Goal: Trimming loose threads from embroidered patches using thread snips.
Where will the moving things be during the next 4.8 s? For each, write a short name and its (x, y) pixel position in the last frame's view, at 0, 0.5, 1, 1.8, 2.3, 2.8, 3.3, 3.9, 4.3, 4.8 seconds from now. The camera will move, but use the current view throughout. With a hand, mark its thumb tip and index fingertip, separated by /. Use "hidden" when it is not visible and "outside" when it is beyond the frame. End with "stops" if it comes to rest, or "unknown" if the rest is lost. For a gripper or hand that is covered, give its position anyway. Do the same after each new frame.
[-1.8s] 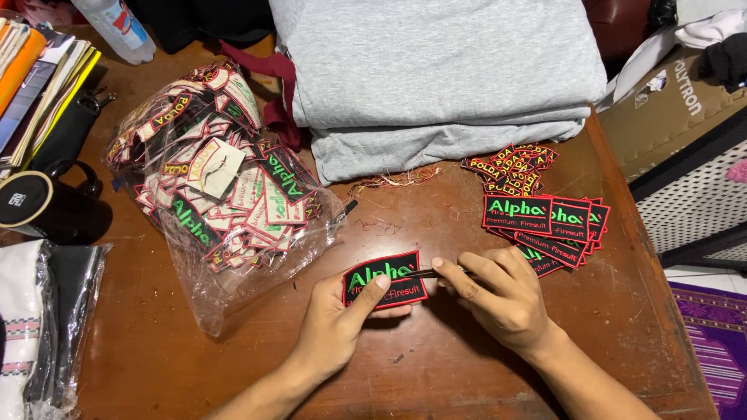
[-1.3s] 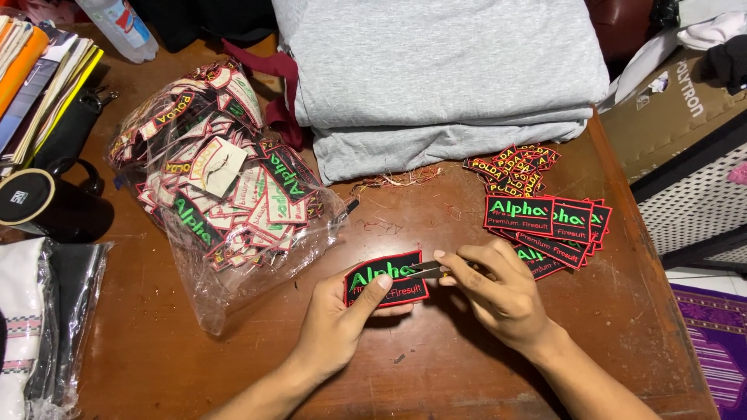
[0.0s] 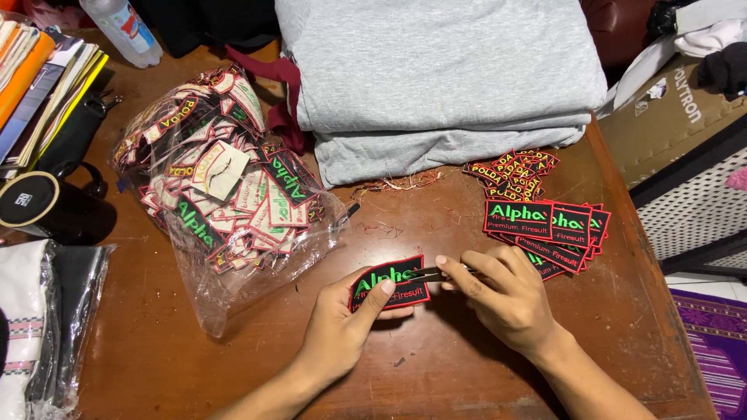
left hand: (392, 284)/(412, 267) (392, 285)/(410, 275) (394, 287)/(413, 274) (391, 282)/(410, 268) (394, 285)/(413, 270) (395, 287)/(414, 272) (391, 283)/(410, 270) (381, 278)/(414, 275) (373, 275)/(409, 275) (356, 271)/(401, 266)

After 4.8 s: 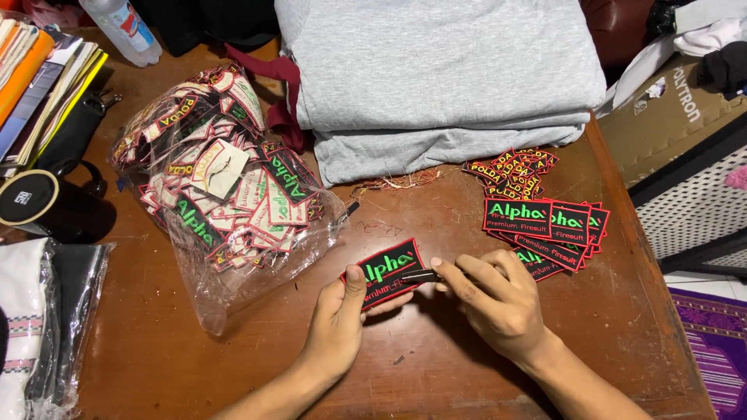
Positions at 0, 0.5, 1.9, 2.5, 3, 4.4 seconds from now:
black Alpha patch with red border: (385, 275) (392, 277) (390, 269) (395, 273) (391, 267) (409, 317)
left hand: (355, 269)/(401, 264) (364, 286)/(406, 275) (393, 283)/(404, 265) (398, 289)/(409, 266) (386, 281)/(386, 274) (403, 289)/(413, 315)
right hand: (442, 285)/(439, 264) (444, 282)/(429, 260) (432, 284)/(430, 255) (432, 286)/(434, 258) (432, 294)/(433, 276) (451, 298)/(426, 281)

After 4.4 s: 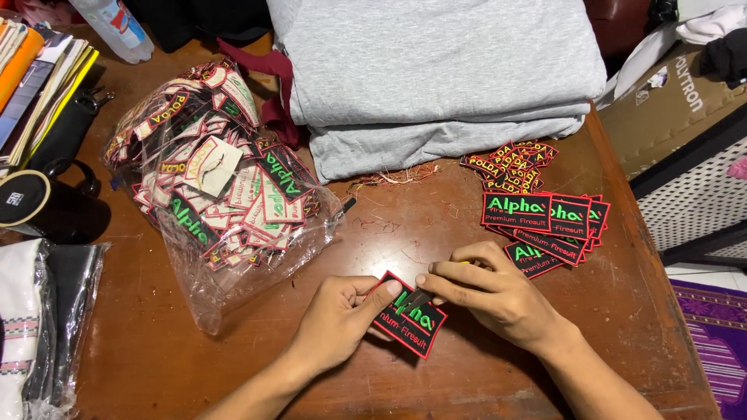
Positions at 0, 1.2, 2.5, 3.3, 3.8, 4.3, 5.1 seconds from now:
black Alpha patch with red border: (406, 315) (405, 331) (397, 265) (392, 264) (397, 268) (402, 272) (402, 274)
thread snips with yellow handle: (434, 285) (430, 298) (444, 259) (439, 265) (437, 266) (433, 272) (436, 289)
left hand: (400, 287)/(410, 312) (405, 297)/(408, 329) (371, 264)/(391, 259) (367, 260)/(385, 250) (370, 265)/(390, 264) stops
right hand: (449, 295)/(423, 278) (449, 308)/(420, 300) (439, 270)/(439, 245) (438, 280)/(434, 249) (432, 281)/(427, 256) (430, 283)/(424, 262) (438, 300)/(427, 277)

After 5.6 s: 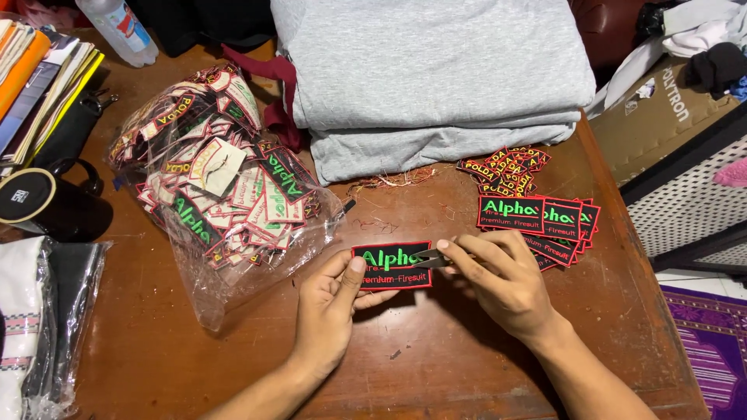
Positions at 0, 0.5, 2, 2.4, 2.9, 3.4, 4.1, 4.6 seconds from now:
black Alpha patch with red border: (392, 266) (391, 282) (391, 279) stops
thread snips with yellow handle: (449, 257) (443, 267) (439, 268) (435, 274) (443, 271) (436, 272) (428, 272) (424, 275)
left hand: (360, 261)/(383, 261) (391, 282)/(375, 263) (391, 281)/(400, 260) (390, 279)/(402, 259) (387, 277)/(394, 261) stops
right hand: (449, 265)/(445, 244) (436, 278)/(437, 257) (431, 280)/(430, 255) (435, 281)/(424, 259) (440, 278)/(433, 259) (438, 280)/(427, 261) (428, 284)/(423, 256) (427, 288)/(420, 259)

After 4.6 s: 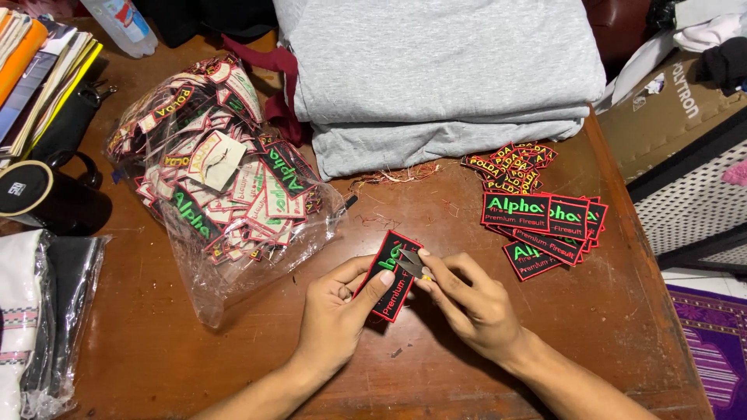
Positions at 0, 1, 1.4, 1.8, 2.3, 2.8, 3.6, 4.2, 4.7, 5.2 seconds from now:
black Alpha patch with red border: (389, 275) (390, 284) (387, 284) (384, 280) (384, 280) (396, 298) (399, 299) (389, 286) stops
thread snips with yellow handle: (427, 274) (429, 280) (422, 279) (430, 274) (450, 253) (440, 267) (438, 270) (446, 262) (436, 275) (435, 272)
left hand: (390, 278)/(399, 262) (380, 272)/(400, 274) (378, 272)/(398, 271) (378, 268)/(395, 264) (381, 267)/(389, 266) (392, 276)/(403, 284) (398, 281)/(406, 284) (386, 273)/(385, 266) stops
right hand: (430, 287)/(423, 257) (434, 284)/(421, 271) (424, 290)/(420, 260) (427, 286)/(423, 259) (454, 261)/(444, 241) (457, 267)/(432, 254) (456, 271)/(432, 260) (445, 274)/(442, 242) (431, 292)/(437, 263) (435, 287)/(441, 266)

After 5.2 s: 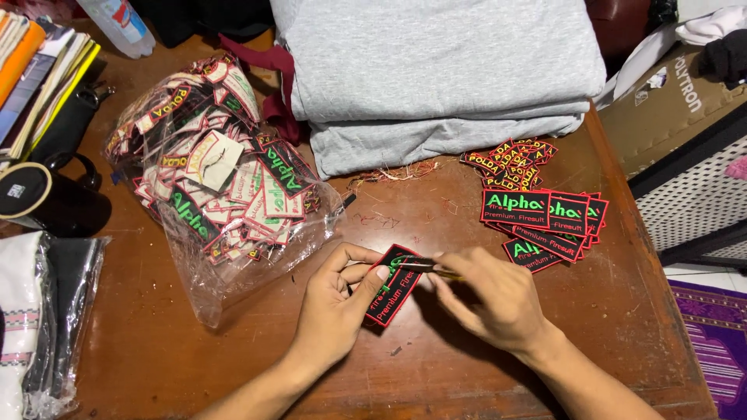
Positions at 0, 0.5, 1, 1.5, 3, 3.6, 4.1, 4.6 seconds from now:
black Alpha patch with red border: (391, 285) (408, 335) (410, 330) (407, 313) (454, 245) (457, 244) (427, 260) (433, 265)
thread snips with yellow handle: (433, 267) (444, 303) (458, 300) (457, 289) (509, 252) (512, 254) (485, 263) (489, 262)
left hand: (385, 272)/(385, 266) (402, 309)/(406, 295) (399, 308)/(390, 302) (397, 292)/(385, 291) (390, 268)/(404, 266) (402, 278)/(408, 290) (383, 262)/(403, 270) (394, 289)/(408, 276)
right hand: (434, 283)/(440, 261) (413, 307)/(424, 304) (433, 285)/(421, 286) (423, 283)/(417, 277) (477, 234)/(481, 250) (480, 235)/(481, 246) (450, 253)/(452, 257) (456, 252)/(457, 253)

